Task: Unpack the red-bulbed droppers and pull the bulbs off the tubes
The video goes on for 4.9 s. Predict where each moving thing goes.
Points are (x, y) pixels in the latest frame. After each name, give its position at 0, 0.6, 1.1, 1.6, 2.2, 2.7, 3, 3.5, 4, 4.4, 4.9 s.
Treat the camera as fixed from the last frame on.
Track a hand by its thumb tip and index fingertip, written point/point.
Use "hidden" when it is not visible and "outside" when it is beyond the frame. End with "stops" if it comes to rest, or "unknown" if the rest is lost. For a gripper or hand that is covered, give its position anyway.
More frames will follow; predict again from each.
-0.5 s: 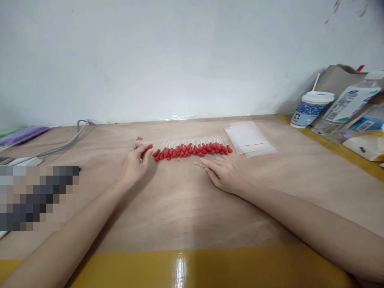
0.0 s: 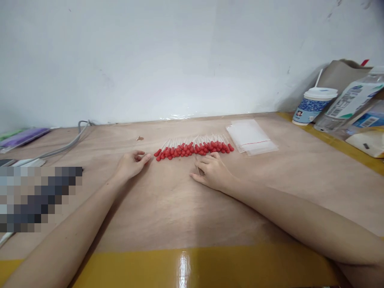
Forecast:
red rubber bulb: hidden hidden (189, 145) (186, 154) (190, 173) (196, 174) (197, 175) (196, 178) (182, 176) (138, 147) (139, 156)
clear glass dropper tube: hidden hidden hidden (204, 151) (202, 172) (202, 174) (202, 176) (201, 179) (210, 173) (203, 161) (197, 163)
left hand: (150, 155)/(145, 155) (153, 149)/(150, 148) (193, 145)/(188, 144) (183, 156)/(183, 155) (192, 177)/(194, 166) (197, 178)/(202, 168) (196, 178)/(202, 172) (196, 182)/(200, 178) (183, 178)/(187, 176) (149, 150)/(143, 146) (149, 151)/(147, 156)
right hand: (191, 174)/(199, 171) (191, 178)/(198, 170) (207, 175)/(208, 170) (214, 165)/(212, 148) (206, 173)/(200, 170) (204, 176)/(198, 170) (205, 178)/(198, 173) (206, 181)/(201, 178) (216, 175)/(210, 171) (209, 164)/(206, 165) (196, 173)/(196, 166)

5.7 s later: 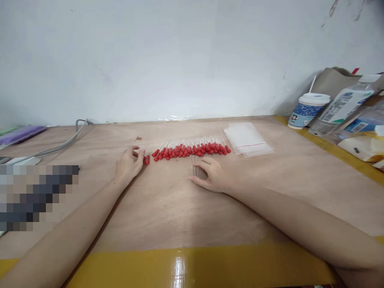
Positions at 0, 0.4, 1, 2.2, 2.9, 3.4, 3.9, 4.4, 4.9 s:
red rubber bulb: hidden hidden hidden (191, 175) (192, 180) (191, 184) (190, 186) (156, 155) (132, 155)
clear glass dropper tube: hidden hidden hidden (196, 176) (197, 181) (197, 184) (197, 186) (208, 164) (199, 159)
left hand: (143, 151)/(140, 149) (175, 147)/(171, 146) (179, 140)/(176, 144) (192, 180)/(195, 173) (192, 184)/(196, 180) (190, 186)/(194, 185) (190, 188)/(194, 187) (155, 155)/(158, 154) (140, 157)/(137, 154)
right hand: (193, 179)/(194, 168) (205, 177)/(205, 167) (205, 176)/(204, 165) (199, 178)/(196, 175) (200, 183)/(199, 184) (204, 186)/(199, 184) (208, 187)/(201, 186) (217, 167)/(210, 162) (204, 163)/(201, 166)

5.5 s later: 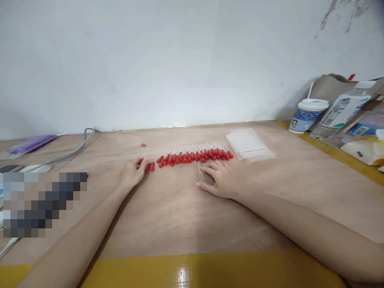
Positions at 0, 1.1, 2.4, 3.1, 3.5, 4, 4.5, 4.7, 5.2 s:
red rubber bulb: hidden (175, 152) (195, 180) (197, 182) (196, 185) (180, 174) (134, 157) (136, 164) (139, 166)
clear glass dropper tube: hidden (184, 146) (202, 179) (202, 183) (200, 185) (208, 176) (204, 166) (202, 171) (202, 173)
left hand: (146, 159)/(146, 162) (174, 153)/(172, 154) (199, 185)/(201, 177) (198, 185)/(201, 183) (195, 186)/(197, 186) (179, 173)/(180, 173) (137, 157)/(135, 156) (143, 160)/(140, 160) (142, 159)/(141, 164)
right hand: (198, 186)/(200, 170) (204, 191)/(199, 166) (205, 183)/(196, 175) (205, 186)/(199, 186) (208, 187)/(201, 185) (213, 177)/(207, 173) (210, 169)/(206, 170) (205, 175)/(203, 171) (199, 185)/(201, 173)

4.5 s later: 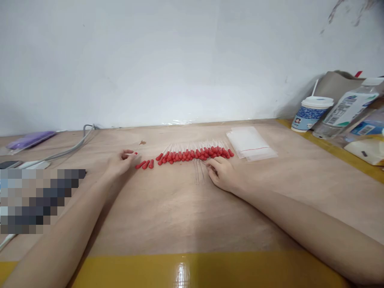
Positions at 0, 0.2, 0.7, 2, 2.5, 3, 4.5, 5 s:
red rubber bulb: (133, 154) (135, 162) (138, 163) stops
clear glass dropper tube: (204, 164) (202, 169) stops
red rubber bulb: hidden hidden hidden (180, 158) (197, 179) (200, 180) hidden (135, 162)
clear glass dropper tube: hidden hidden hidden (195, 153) (207, 179) (203, 180) (207, 164) (204, 169)
left hand: (136, 155)/(134, 153) (142, 158)/(139, 158) (141, 157)/(140, 161) (174, 162)/(173, 161) (194, 183)/(196, 174) (200, 183)/(204, 178) unknown
right hand: (210, 168)/(206, 168) (204, 173)/(203, 169) (199, 183)/(200, 171) (213, 172)/(212, 152) (209, 181)/(203, 177) (206, 182)/(201, 178) (214, 166)/(209, 167) (203, 173)/(201, 174)

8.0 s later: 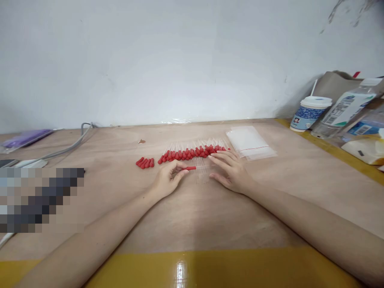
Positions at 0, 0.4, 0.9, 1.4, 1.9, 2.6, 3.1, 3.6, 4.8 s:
red rubber bulb: (190, 168) (194, 173) (198, 176) (198, 178) (198, 179) (196, 181) (193, 182) hidden (136, 151)
clear glass dropper tube: (204, 166) (205, 173) (202, 177) (202, 178) (202, 179) (201, 181) (201, 182) (207, 174) (206, 170)
left hand: (186, 172)/(186, 168) (193, 178)/(196, 168) (198, 179)/(202, 173) (198, 180)/(203, 175) (198, 182)/(203, 179) (194, 184)/(199, 184) (193, 184)/(197, 182) (184, 177)/(187, 177) (146, 152)/(142, 155)
right hand: (212, 174)/(209, 159) (209, 176)/(206, 172) (204, 181)/(200, 172) (205, 183)/(200, 176) (207, 182)/(203, 181) (208, 184)/(204, 182) (210, 183)/(205, 181) (218, 176)/(211, 174) (203, 179)/(205, 168)

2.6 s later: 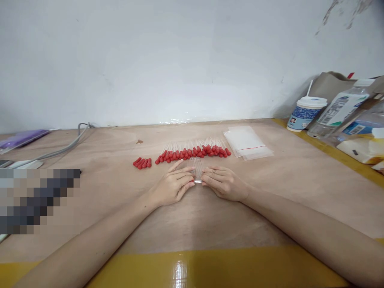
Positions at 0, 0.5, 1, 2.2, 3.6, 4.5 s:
red rubber bulb: (193, 182) (190, 183) hidden (133, 152) (137, 160) (137, 160)
clear glass dropper tube: (199, 182) (198, 182) (205, 174) (203, 170) hidden hidden
red-bulbed glass dropper: hidden hidden hidden hidden (195, 171) (200, 179)
left hand: (192, 184)/(196, 184) (191, 185)/(194, 182) (181, 177)/(184, 177) (144, 153)/(139, 155) (181, 169)/(181, 170) (199, 183)/(203, 175)
right hand: (205, 184)/(201, 183) (207, 183)/(202, 181) (216, 176)/(208, 174) (200, 179)/(203, 168) (211, 177)/(207, 158) (205, 182)/(201, 176)

